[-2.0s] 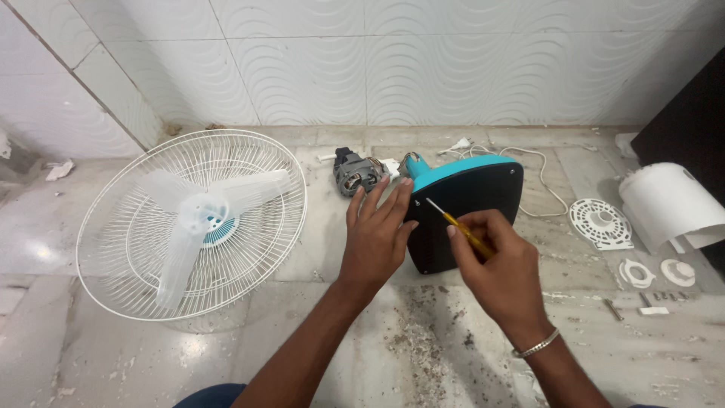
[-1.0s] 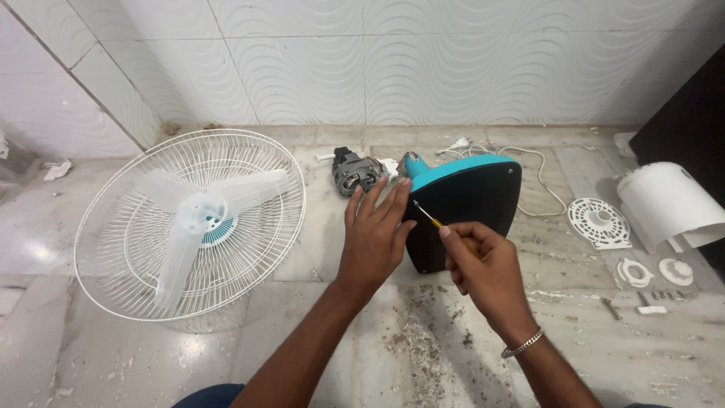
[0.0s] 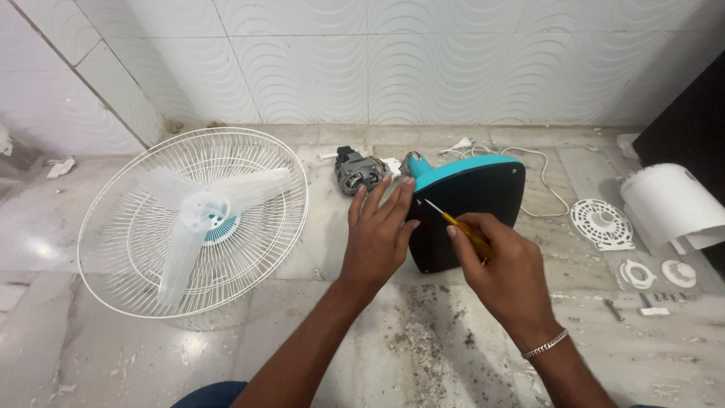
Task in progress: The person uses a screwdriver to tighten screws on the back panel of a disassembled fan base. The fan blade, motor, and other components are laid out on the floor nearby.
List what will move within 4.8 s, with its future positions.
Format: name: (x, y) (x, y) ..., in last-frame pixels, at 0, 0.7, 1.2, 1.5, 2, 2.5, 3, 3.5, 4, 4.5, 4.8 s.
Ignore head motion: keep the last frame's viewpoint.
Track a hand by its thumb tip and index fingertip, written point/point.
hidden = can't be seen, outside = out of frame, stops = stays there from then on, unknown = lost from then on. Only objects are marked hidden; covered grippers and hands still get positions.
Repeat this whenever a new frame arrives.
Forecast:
yellow-handled screwdriver: (458, 227) (452, 230) (451, 229) (448, 227) (443, 229) (441, 228) (447, 230) (450, 230) (488, 221) (528, 254) (523, 304)
right hand: (453, 231)/(461, 218) (445, 234)/(453, 226) (444, 233)/(452, 220) (447, 235)/(450, 220) (445, 234)/(450, 235) (445, 233)/(447, 236) (442, 238)/(451, 227) (444, 235)/(453, 225) (480, 227)/(492, 216) (519, 265)/(528, 263) (511, 294)/(518, 287)

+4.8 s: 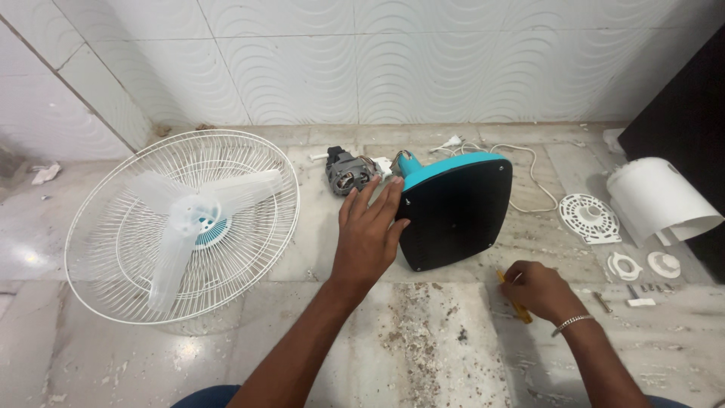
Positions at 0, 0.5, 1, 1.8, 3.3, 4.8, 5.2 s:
small metal screw: (408, 202) (408, 202) (408, 202) (406, 203) (523, 249) hidden hidden
right hand: (502, 289)/(509, 282) (495, 268)/(509, 260) (475, 239)/(485, 233) (407, 202)/(412, 205) (528, 255)/(530, 248) (623, 292)/(633, 292) (607, 285)/(619, 283)

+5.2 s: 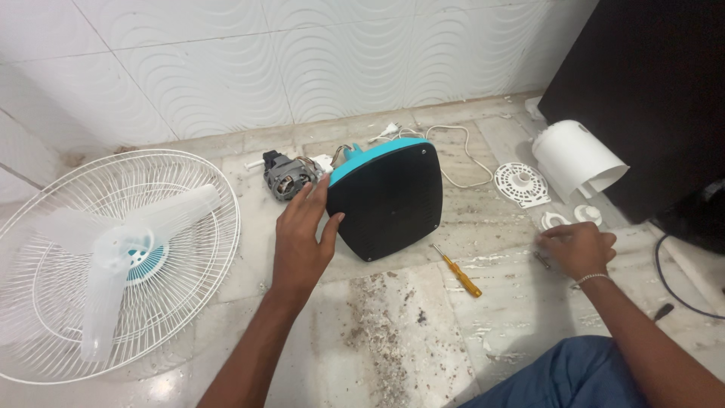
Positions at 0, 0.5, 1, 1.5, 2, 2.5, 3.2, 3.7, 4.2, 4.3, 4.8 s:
yellow-handled screwdriver: (458, 272) (458, 272) (458, 272) (458, 272) (458, 272) (449, 277) (479, 224) (479, 221) (501, 213) (493, 215) (457, 221)
left hand: (339, 216)/(326, 176) (339, 216)/(326, 175) (339, 217)/(327, 176) (339, 215)/(326, 173) (340, 215)/(326, 173) (337, 218)/(320, 172) (336, 219)/(318, 189) (331, 221)/(315, 201) (324, 214)/(315, 185) (321, 208)/(319, 188) (347, 231)/(335, 203)
right hand: (537, 243)/(547, 238) (534, 241)/(544, 237) (550, 220)/(558, 222) (463, 235)/(469, 235) (463, 235)/(467, 231) (444, 270)/(447, 260) (478, 210)/(466, 213) (468, 212)/(467, 217) (473, 209)/(466, 220) (470, 209)/(460, 226) (441, 219)/(446, 189)

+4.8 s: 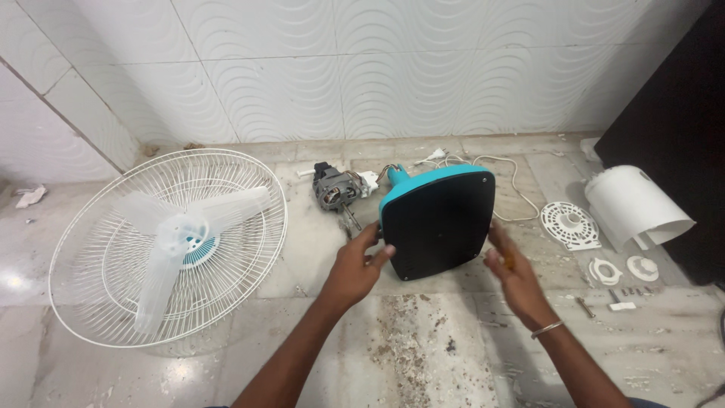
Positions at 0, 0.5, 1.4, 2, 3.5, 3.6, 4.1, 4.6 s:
yellow-handled screwdriver: (505, 254) (501, 259) (481, 271) (518, 249) (442, 257) (443, 257) (428, 266) (426, 265)
turquoise fan base with black panel: (436, 220) (439, 220) (447, 234) stops
left hand: (391, 247)/(382, 219) (388, 240)/(379, 197) (387, 232)/(384, 214) (355, 216)/(357, 227) (402, 249)/(397, 209) stops
right hand: (488, 249)/(495, 219) (482, 253)/(479, 235) (467, 268)/(463, 272) (501, 248)/(501, 252) (440, 265)/(444, 247) (442, 262)/(443, 248) (427, 275)/(429, 261) (424, 271)/(426, 262)

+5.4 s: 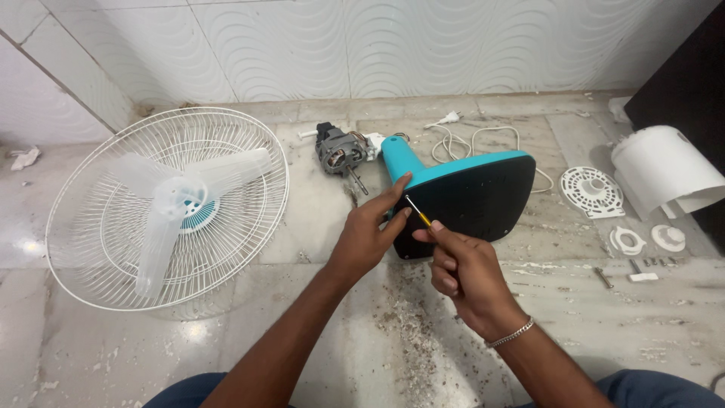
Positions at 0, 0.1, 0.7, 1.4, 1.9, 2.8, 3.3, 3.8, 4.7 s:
yellow-handled screwdriver: (433, 228) (430, 228) (430, 225) (429, 221) (442, 216) (432, 231) stops
right hand: (439, 224)/(418, 241) (441, 227)/(415, 239) (438, 226)/(417, 234) (425, 232)/(435, 214) (442, 223)/(431, 231) (441, 230)/(423, 252) (434, 231)/(415, 254) (434, 228)/(418, 247) (425, 239)/(430, 223)

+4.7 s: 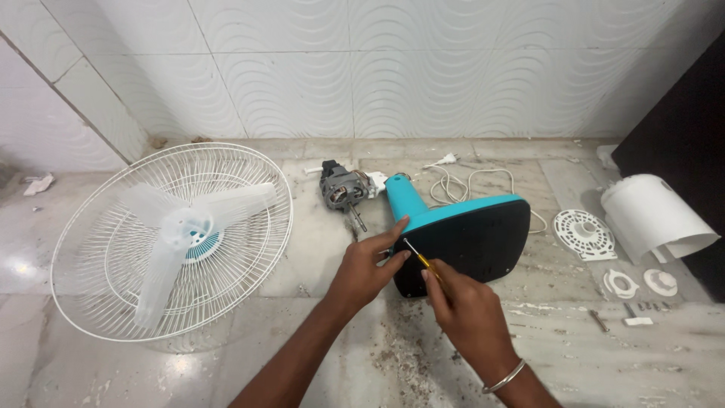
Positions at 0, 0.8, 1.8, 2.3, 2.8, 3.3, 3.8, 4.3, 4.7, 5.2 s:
right hand: (425, 279)/(430, 263) (438, 267)/(422, 282) (431, 267)/(414, 280) (419, 275)/(425, 257) (437, 268)/(428, 273) (442, 268)/(426, 273) (446, 262)/(429, 271) stops

